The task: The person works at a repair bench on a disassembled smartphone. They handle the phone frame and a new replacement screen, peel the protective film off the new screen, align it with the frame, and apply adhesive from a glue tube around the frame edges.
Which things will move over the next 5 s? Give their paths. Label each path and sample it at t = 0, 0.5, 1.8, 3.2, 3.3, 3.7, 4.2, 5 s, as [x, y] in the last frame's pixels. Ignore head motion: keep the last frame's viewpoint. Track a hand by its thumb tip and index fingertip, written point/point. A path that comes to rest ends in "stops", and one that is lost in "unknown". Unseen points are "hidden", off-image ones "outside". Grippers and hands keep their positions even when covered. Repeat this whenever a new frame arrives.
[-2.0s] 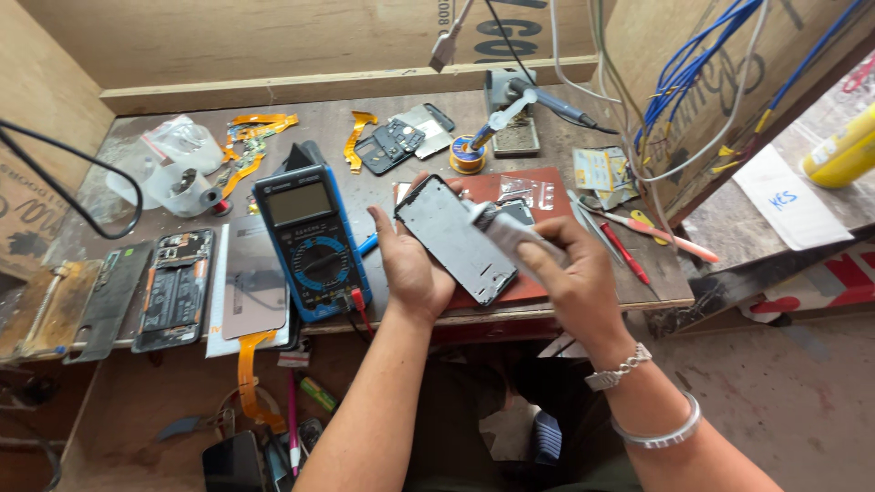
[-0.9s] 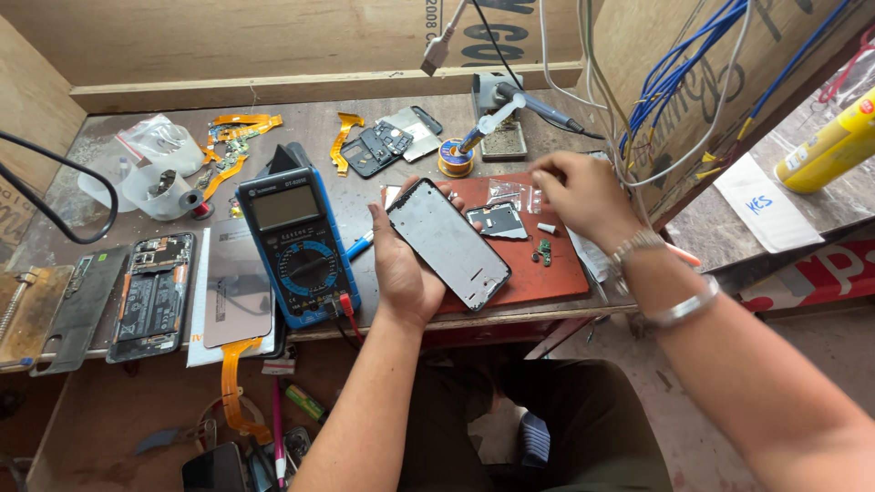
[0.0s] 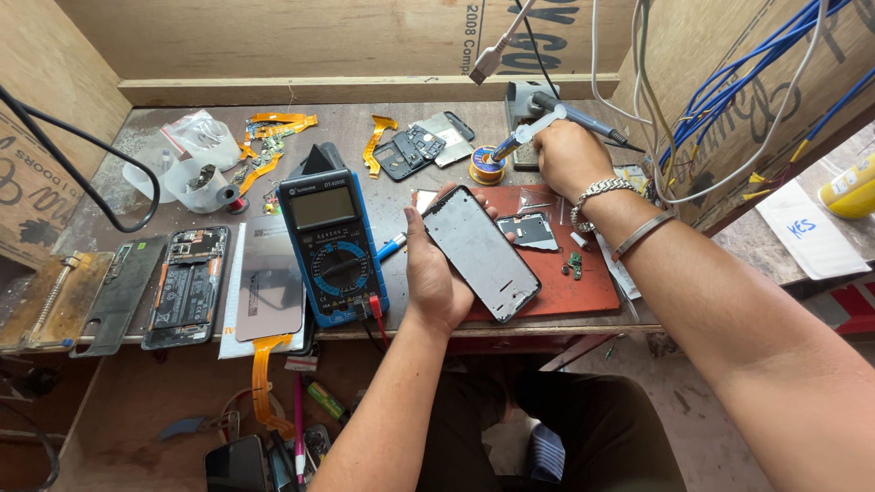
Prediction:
phone frame with grey plate: [480, 254] [481, 254] [501, 258] [507, 266] stops
left hand: [401, 206]/[454, 183] [401, 206]/[455, 183] [496, 241]/[462, 181] [495, 230]/[493, 225] [494, 230]/[492, 225] [495, 231]/[493, 227] [505, 238]/[486, 226] [506, 242]/[470, 183]
right hand: [540, 146]/[531, 146] [543, 150]/[537, 152] [525, 225]/[542, 202] [515, 231]/[520, 220] [514, 231]/[522, 218] [514, 236]/[526, 224] [527, 214]/[551, 190] [514, 211]/[534, 184]

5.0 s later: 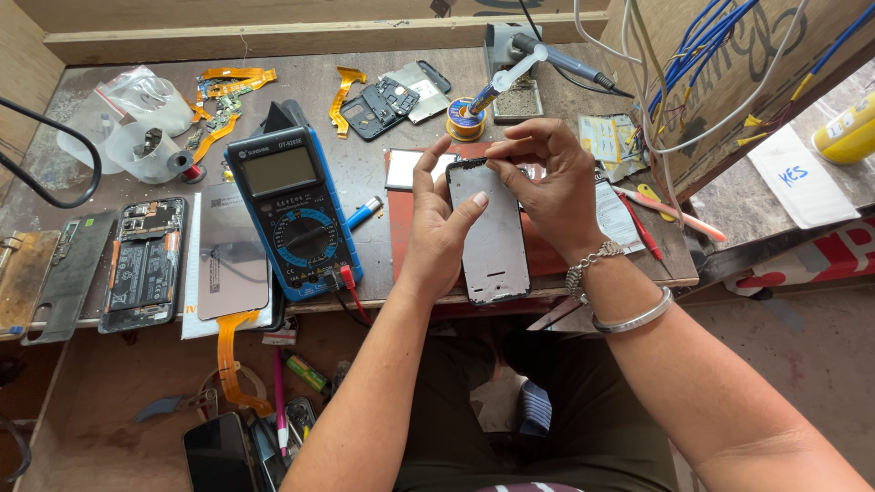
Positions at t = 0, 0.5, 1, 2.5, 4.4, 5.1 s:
left hand: [484, 200]/[445, 137] [484, 200]/[448, 136] [486, 202]/[448, 137] [483, 206]/[451, 139] [470, 199]/[460, 150] [470, 206]/[460, 149]
right hand: [493, 166]/[513, 135] [490, 166]/[507, 139] [491, 164]/[503, 143] [494, 162]/[499, 144] [492, 176]/[502, 136] [487, 172]/[482, 139]

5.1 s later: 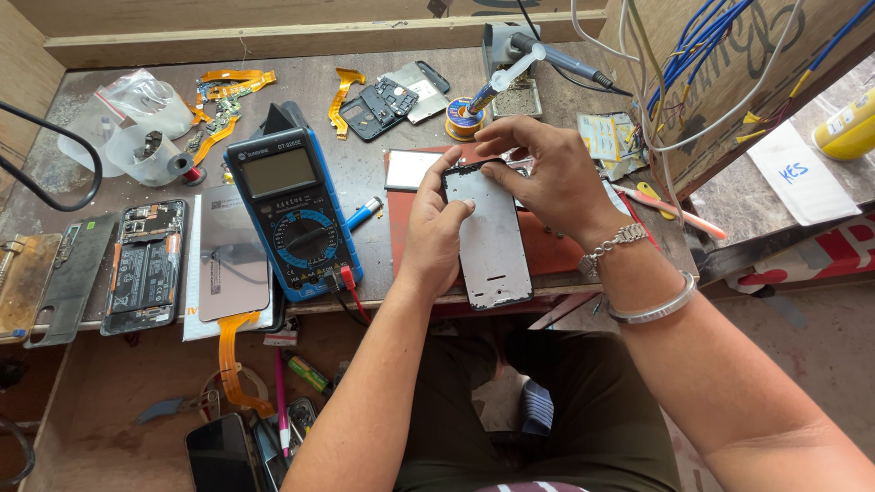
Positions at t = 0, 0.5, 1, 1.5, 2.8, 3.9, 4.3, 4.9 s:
left hand: [470, 205]/[460, 148] [472, 205]/[464, 148] [473, 205]/[465, 148] [472, 206]/[466, 150] [471, 205]/[464, 149] [461, 199]/[452, 148] [455, 187]/[450, 147] [415, 163]/[422, 136]
right hand: [488, 171]/[482, 138] [486, 166]/[480, 138] [484, 167]/[486, 154] [488, 169]/[490, 157] [523, 97]/[518, 89] [541, 249]/[543, 234] [526, 252]/[530, 241] [536, 230]/[554, 221]

